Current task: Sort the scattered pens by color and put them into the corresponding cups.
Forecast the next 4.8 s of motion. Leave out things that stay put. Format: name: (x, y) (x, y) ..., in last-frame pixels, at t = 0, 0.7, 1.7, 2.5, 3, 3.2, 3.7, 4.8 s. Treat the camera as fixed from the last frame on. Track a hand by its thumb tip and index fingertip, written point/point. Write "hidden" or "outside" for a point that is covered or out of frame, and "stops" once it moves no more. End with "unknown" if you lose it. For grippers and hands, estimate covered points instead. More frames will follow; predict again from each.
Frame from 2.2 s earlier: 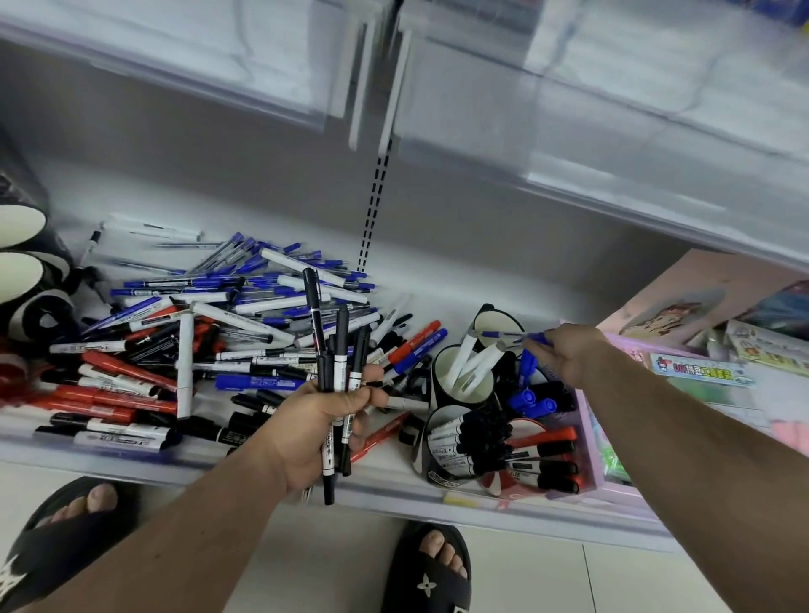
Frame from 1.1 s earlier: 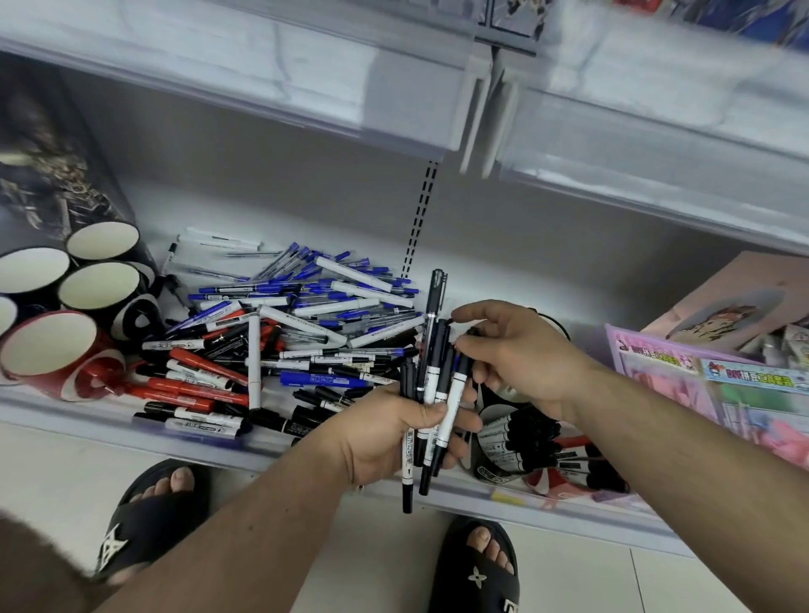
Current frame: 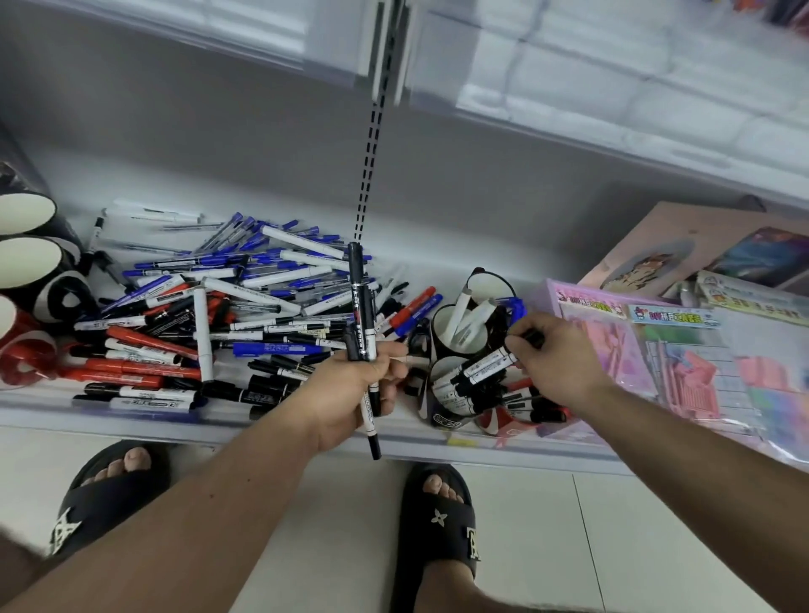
bunch of slim black and white markers: (367, 379) (381, 390) (425, 400) (476, 363) (485, 368) (462, 375) hidden hidden
black gel pen: (358, 297) (395, 309) (410, 298) (397, 306) (380, 321) (391, 325) (394, 330) (395, 316)
left hand: (390, 361)/(411, 356) (413, 385)/(436, 381) (400, 370)/(410, 384) (429, 342)/(407, 379) (379, 361)/(399, 363) (385, 368)/(403, 370) (390, 372)/(405, 375) (388, 354)/(404, 370)
right hand: (510, 338)/(507, 340) (478, 314)/(473, 303) (379, 361)/(375, 329) (448, 311)/(449, 319) (501, 329)/(503, 337) (471, 353)/(476, 354) (445, 430)/(439, 370) (383, 310)/(381, 317)

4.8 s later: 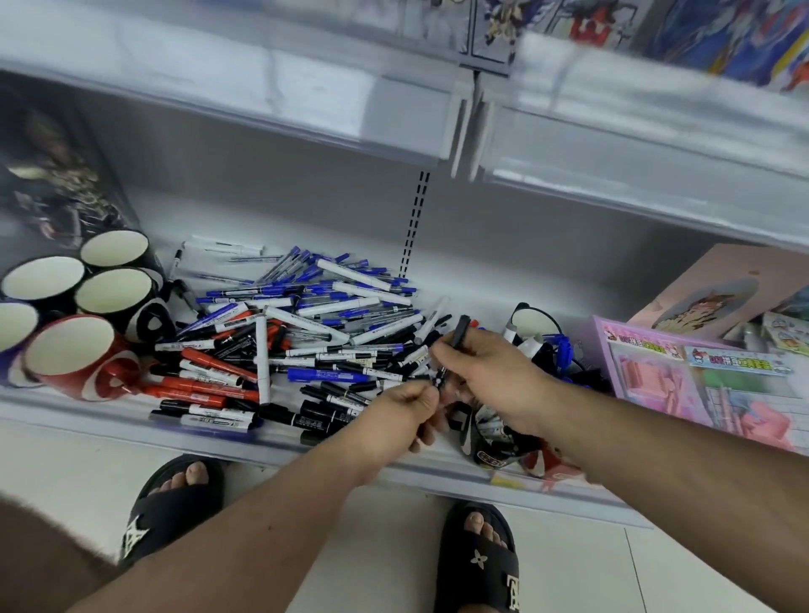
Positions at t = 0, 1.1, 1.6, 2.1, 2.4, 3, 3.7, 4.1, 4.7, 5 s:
black gel pen: (449, 354) hidden (26, 358) (14, 345) (7, 338) stops
pair of white markers with black caps: hidden hidden hidden hidden hidden hidden (251, 305) (237, 253) (287, 271) (249, 305)
thick red marker: hidden hidden hidden hidden hidden hidden (311, 378) (270, 388) (160, 414) (198, 344)
red marker and black-capped white marker: hidden hidden hidden hidden hidden hidden (267, 308) (252, 272) (301, 301) (266, 339)
left hand: (436, 388)/(452, 405) outside outside/(2, 354) (135, 312)/(140, 292) (159, 307)/(163, 294) (184, 325)/(190, 319) (194, 324)/(203, 321) (224, 269)/(239, 312) (243, 314)/(246, 349) (261, 284)/(282, 324)
right hand: (433, 346)/(430, 352) (192, 311)/(201, 308) (225, 335)/(221, 341) (224, 386)/(215, 366) (192, 409)/(158, 345) (250, 405)/(238, 363) (259, 340)/(255, 313) (216, 310)/(216, 284) (241, 309)/(266, 284) (214, 356)/(212, 282)

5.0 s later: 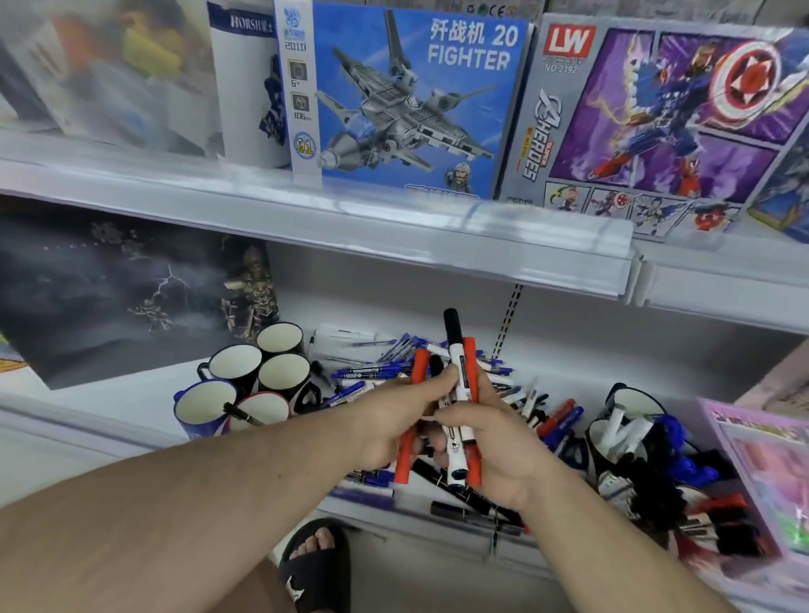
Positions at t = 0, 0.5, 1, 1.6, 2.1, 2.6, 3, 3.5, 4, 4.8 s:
pair of white markers with black caps: (456, 386) (460, 379) (482, 376) (475, 398) (558, 399) (678, 456) outside (749, 498) (722, 504) hidden
thick red marker: (411, 415) (409, 384) (409, 380) (428, 394) (488, 408) (530, 419) (589, 422) (570, 420) (589, 430) (591, 435)
red marker and black-capped white marker: (470, 411) (456, 415) (452, 412) (453, 424) (504, 445) (545, 463) (611, 467) (592, 462) (609, 475) (616, 483)
left hand: (462, 370)/(464, 400) (455, 392)/(455, 379) (448, 384)/(448, 377) (477, 398)/(471, 392) (538, 414)/(538, 401) (559, 435)/(568, 424) (617, 436)/(633, 424) (598, 439)/(611, 424) (618, 451)/(634, 436) (627, 458)/(645, 446)
right hand: (434, 423)/(429, 369) (437, 416)/(426, 374) (455, 375)/(437, 382) (458, 395)/(445, 384) (524, 415)/(516, 409) (639, 444)/(626, 474) (775, 479)/(777, 501) (713, 493)/(723, 506) (713, 491)/(749, 482) (632, 412)/(607, 408)

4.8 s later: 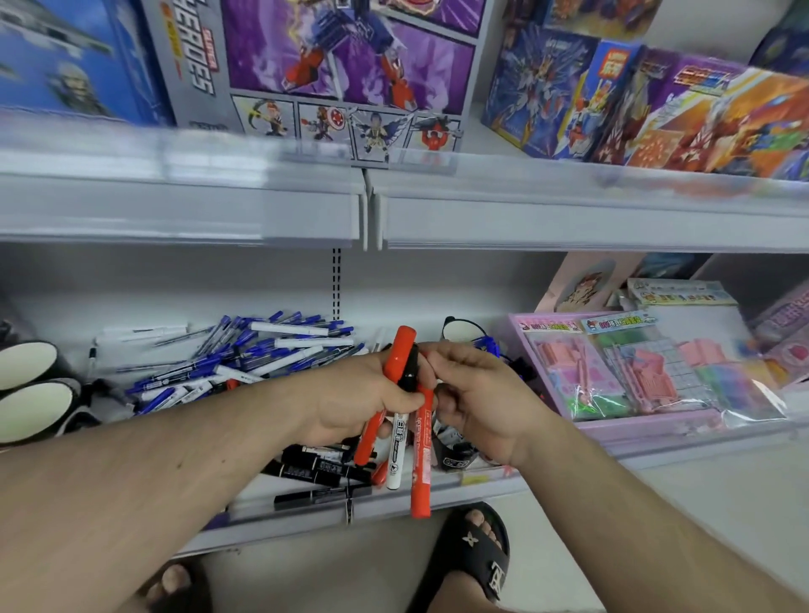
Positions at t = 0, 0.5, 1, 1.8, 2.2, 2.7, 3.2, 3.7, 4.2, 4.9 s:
thick red marker: (386, 394) (386, 412) (393, 411) (401, 407) (404, 404) (410, 402) (456, 385) (536, 416) (508, 418) hidden
red marker and black-capped white marker: (412, 436) (405, 442) (421, 432) (518, 409) hidden hidden hidden hidden hidden hidden
left hand: (422, 406)/(433, 391) (435, 405)/(416, 403) (445, 397)/(442, 410) (439, 385)/(445, 397) (442, 382)/(447, 398) (428, 415)/(434, 392) (456, 416)/(461, 389) (450, 436)/(435, 379) (415, 435)/(411, 378) (238, 456)/(237, 401)
right hand: (423, 357)/(404, 359) (428, 364)/(417, 325) (457, 382)/(445, 377) (541, 408)/(535, 392) (495, 406)/(516, 378) (489, 333)/(478, 351) (489, 357)/(485, 357) (560, 396)/(563, 391) (517, 408)/(521, 393) (293, 471)/(290, 423)

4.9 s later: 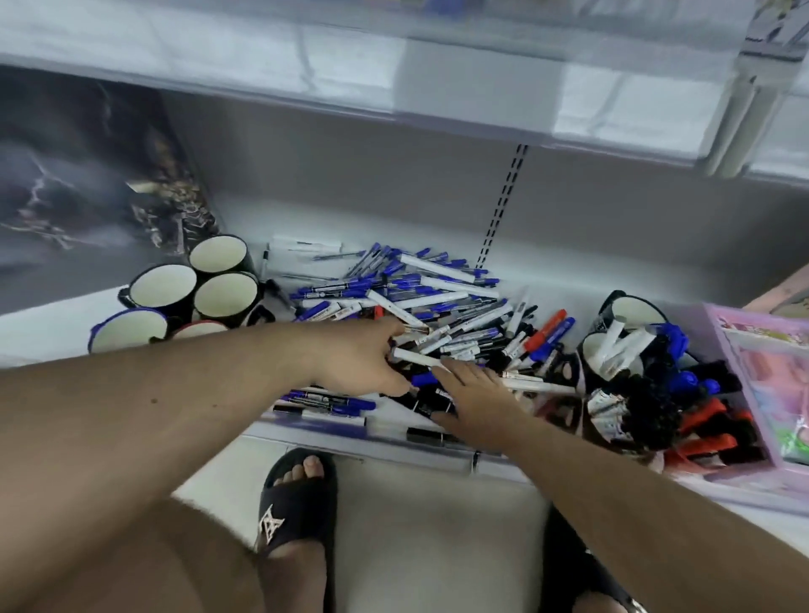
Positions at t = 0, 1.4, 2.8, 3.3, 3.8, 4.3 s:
bunch of black, blue and white markers: hidden (420, 315) (458, 321) (460, 331) (482, 338) (493, 352)
pair of slim black and white markers: hidden hidden (407, 316) (381, 321) (381, 305) (392, 331)
beige pen with black cap: hidden hidden hidden (388, 357) (394, 335) (391, 355)
left hand: (410, 386)/(405, 331) (393, 366)/(384, 317) (452, 308)/(451, 334) (418, 332)/(436, 330) (407, 323)/(418, 313) (411, 346)/(414, 350)
right hand: (431, 410)/(432, 363) (427, 346)/(434, 323) (453, 270)/(416, 275) (461, 277)/(440, 278) (468, 296)/(453, 290) (473, 315)/(457, 306)

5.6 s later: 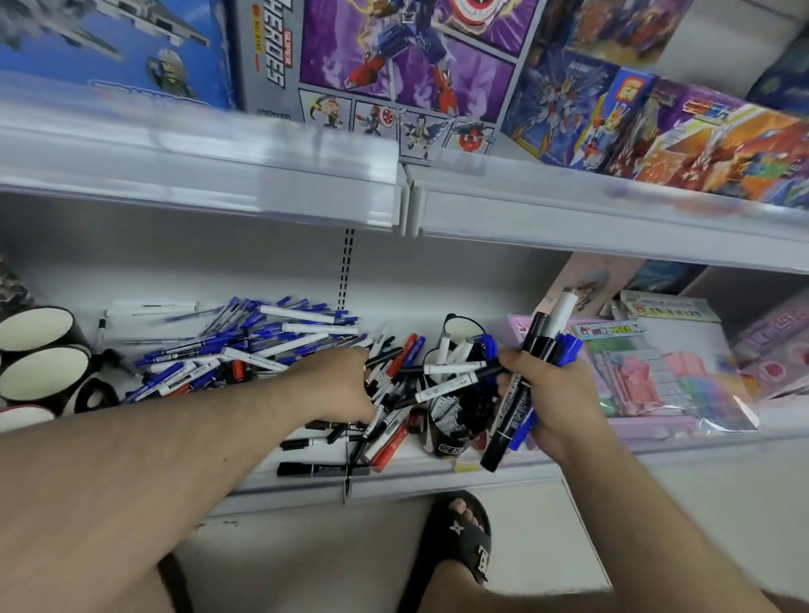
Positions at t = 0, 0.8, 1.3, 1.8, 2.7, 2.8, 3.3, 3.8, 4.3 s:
bunch of black, blue and white markers: (528, 386) (473, 392) (479, 417) (387, 380) (186, 393) (174, 398) (176, 410) (182, 403) (160, 383)
pair of slim black and white markers: (453, 380) (449, 402) hidden hidden hidden hidden hidden hidden hidden
beige pen with black cap: (383, 358) (392, 361) (394, 370) (297, 394) outside outside outside outside outside
left hand: (366, 412)/(363, 378) (381, 402)/(383, 382) (388, 402)/(385, 394) (334, 367)/(341, 370) outside outside outside (34, 346)/(21, 349) (185, 383)/(201, 372)
right hand: (501, 358)/(508, 359) (470, 408)/(474, 395) (459, 413)/(463, 409) (364, 359)/(362, 358) (155, 369)/(146, 375) (145, 375)/(136, 383) (145, 385)/(137, 391) (153, 380)/(143, 387) (92, 347)/(110, 351)

